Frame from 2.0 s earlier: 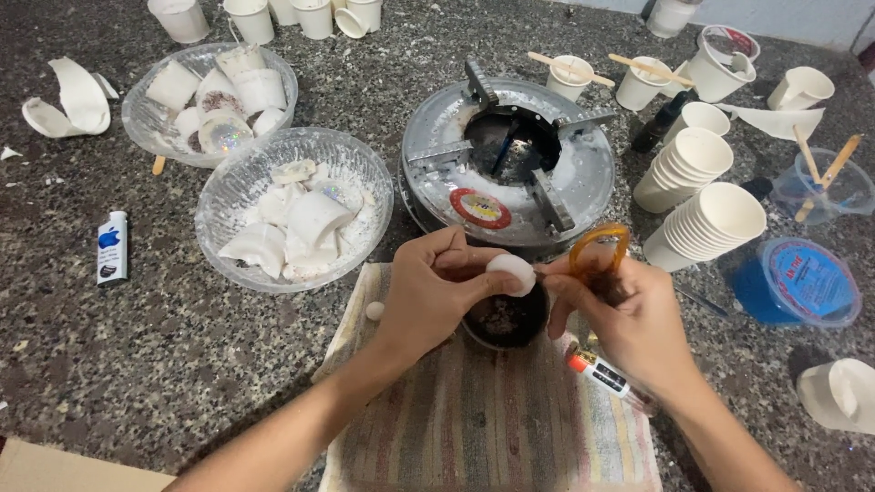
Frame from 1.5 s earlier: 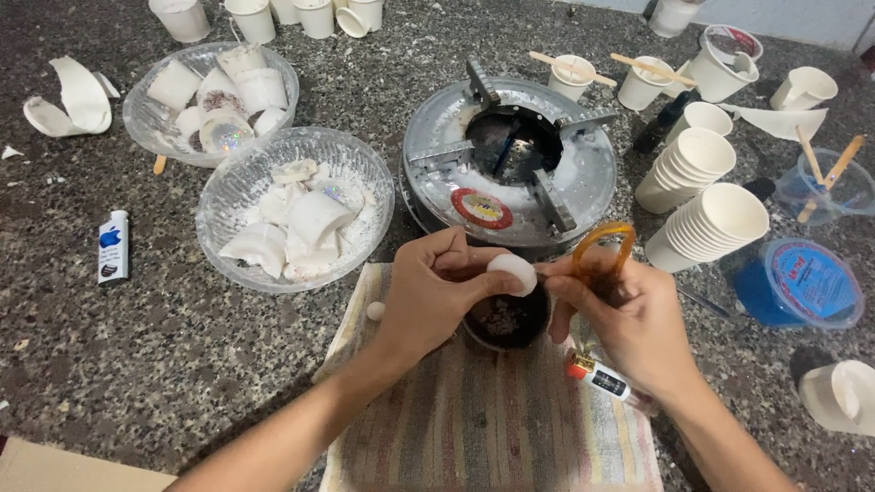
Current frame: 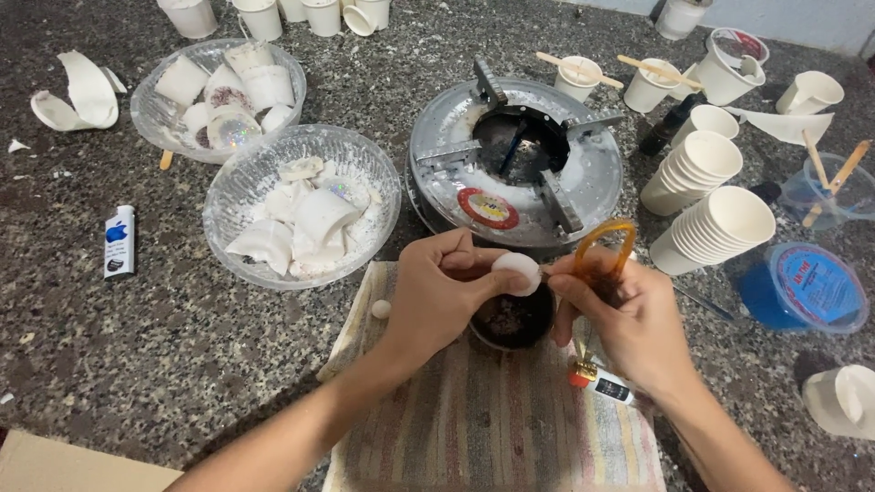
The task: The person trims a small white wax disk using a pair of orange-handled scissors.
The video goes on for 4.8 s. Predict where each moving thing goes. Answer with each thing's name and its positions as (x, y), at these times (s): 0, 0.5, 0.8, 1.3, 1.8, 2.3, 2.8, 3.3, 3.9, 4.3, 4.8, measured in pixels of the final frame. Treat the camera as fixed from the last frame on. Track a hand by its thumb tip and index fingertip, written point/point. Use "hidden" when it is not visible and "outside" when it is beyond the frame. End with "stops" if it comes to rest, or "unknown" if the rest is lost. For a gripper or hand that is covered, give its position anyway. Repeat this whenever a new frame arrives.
orange-handled scissors: (599, 275) (600, 277) (597, 281) (600, 274) (599, 278) (594, 279) (603, 276) (597, 275) (602, 277) (615, 278) (631, 274)
clear lighter with orange top: (610, 385) (610, 385) (610, 385) (610, 385) (610, 385) (610, 385) (610, 385) (612, 417) stops
left hand: (519, 275)/(454, 289) (521, 278)/(450, 288) (522, 279)/(450, 290) (523, 279)/(451, 286) (517, 272)/(449, 287) (513, 276)/(449, 287) (521, 276)/(453, 268) (525, 280)/(447, 259) (519, 270)/(465, 250) (528, 277)/(509, 253) (524, 280)/(519, 223)
right hand: (558, 284)/(545, 278) (558, 287)/(546, 283) (556, 291)/(543, 284) (560, 281)/(546, 278) (558, 288)/(545, 283) (558, 293)/(544, 288) (560, 282)/(557, 290) (551, 277)/(541, 280) (556, 275)/(547, 282) (564, 276)/(563, 277) (582, 260)/(567, 263)

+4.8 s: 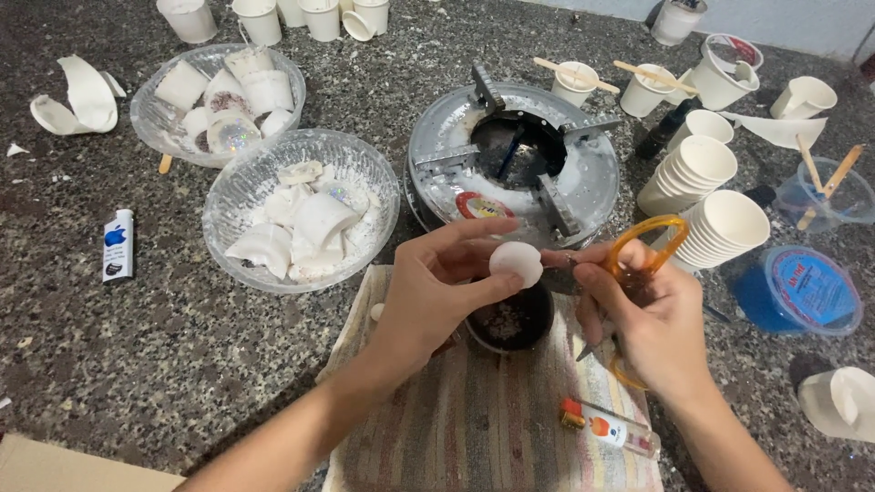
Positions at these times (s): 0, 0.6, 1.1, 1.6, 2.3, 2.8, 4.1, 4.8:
small white wax disk: (515, 265) (533, 246) (615, 274) (695, 293) (673, 235) (560, 240) (530, 270) (529, 266)
orange-handled scissors: (629, 277) (638, 265) (640, 284) (667, 258) (666, 299) (661, 282) (629, 296) (615, 276)
left hand: (524, 283)/(518, 227) (547, 280)/(542, 222) (636, 334)/(612, 227) (751, 351)/(705, 216) (685, 293)/(705, 170) (562, 245)/(583, 205) (531, 268)/(536, 251) (535, 275)/(524, 265)
right hand: (581, 264)/(566, 266) (588, 255)/(583, 262) (593, 322)/(602, 309) (618, 296)/(623, 296) (613, 303)/(619, 306) (614, 271)/(604, 262) (588, 278)/(568, 281) (565, 275)/(557, 286)

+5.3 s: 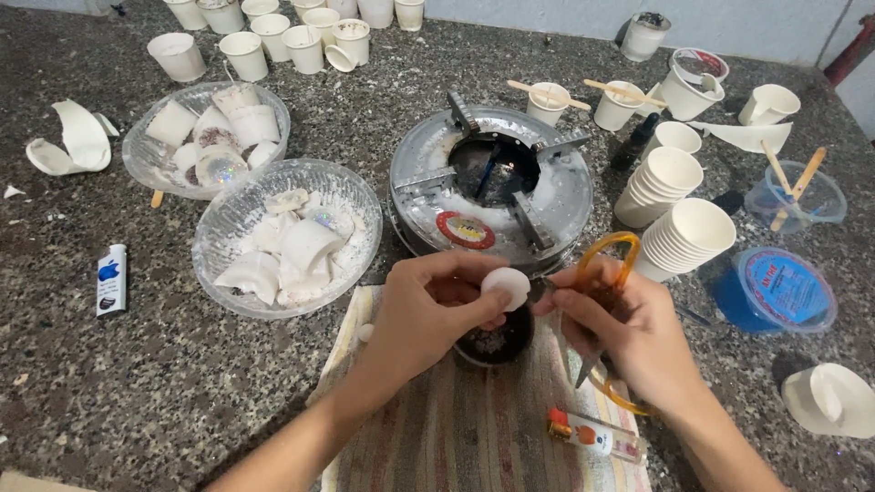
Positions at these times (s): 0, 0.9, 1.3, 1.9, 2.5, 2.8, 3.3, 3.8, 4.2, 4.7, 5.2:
orange-handled scissors: (600, 292) (601, 289) (604, 295) (609, 289) (602, 290) (621, 292) (615, 297) (602, 317) stops
left hand: (511, 294)/(510, 271) (509, 297)/(509, 268) (506, 299)/(512, 265) (511, 301)/(501, 247) (519, 316)/(514, 259) (515, 314)/(511, 259) (519, 322)/(520, 266) (517, 321)/(487, 282) (501, 293)/(504, 262) (502, 296)/(502, 268) (506, 298)/(511, 263)
right hand: (561, 291)/(556, 290) (549, 296)/(542, 288) (552, 297)/(538, 286) (564, 290)/(559, 273) (556, 295)/(548, 291) (576, 299)/(556, 297) (569, 303)/(559, 304) (556, 321)/(546, 309) (554, 321)/(544, 312) (555, 316)/(539, 306) (555, 315)/(540, 298)

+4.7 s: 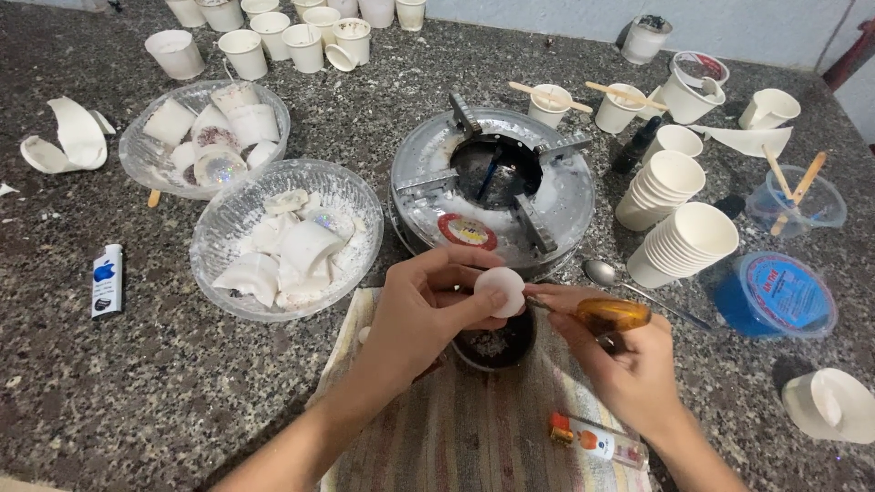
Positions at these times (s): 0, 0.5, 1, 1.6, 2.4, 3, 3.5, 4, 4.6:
orange-handled scissors: (600, 314) (603, 314) (602, 320) (590, 348) (602, 323) (593, 318) (584, 321) (579, 318) (580, 313)
left hand: (504, 296)/(504, 268) (508, 298)/(512, 263) (507, 295)/(510, 279) (505, 291)/(507, 286) (507, 289)/(520, 287) (498, 285)/(514, 287) (501, 284)/(511, 285) stops

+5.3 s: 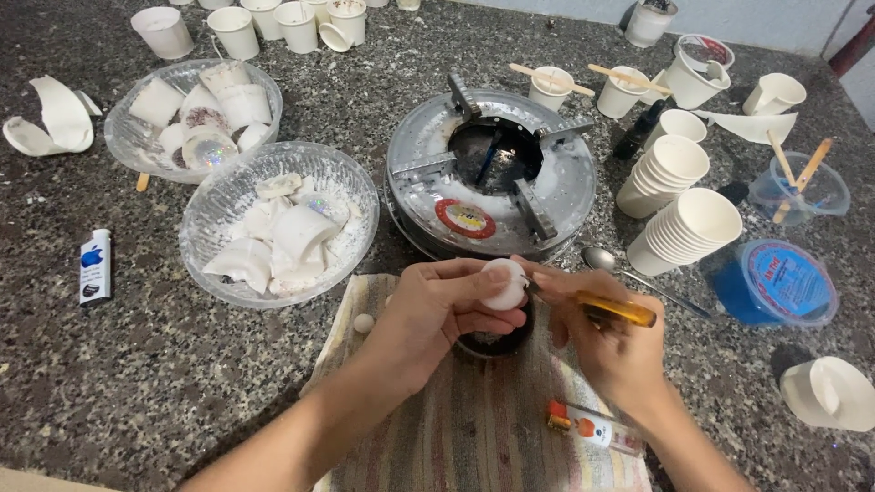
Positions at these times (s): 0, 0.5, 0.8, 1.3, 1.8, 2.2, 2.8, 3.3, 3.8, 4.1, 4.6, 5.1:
orange-handled scissors: (603, 306) (598, 310) (594, 313) (585, 316) (580, 313) (604, 298) (611, 300) (602, 302) (608, 306) (611, 300) (608, 301) (598, 308)

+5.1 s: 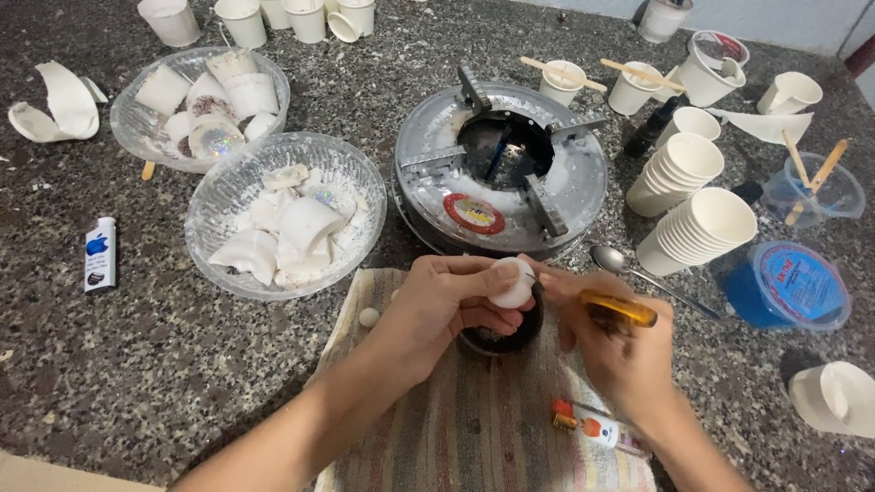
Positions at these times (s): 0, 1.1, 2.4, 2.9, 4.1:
orange-handled scissors: (607, 306) (589, 314) (627, 305) (618, 308) (615, 290)

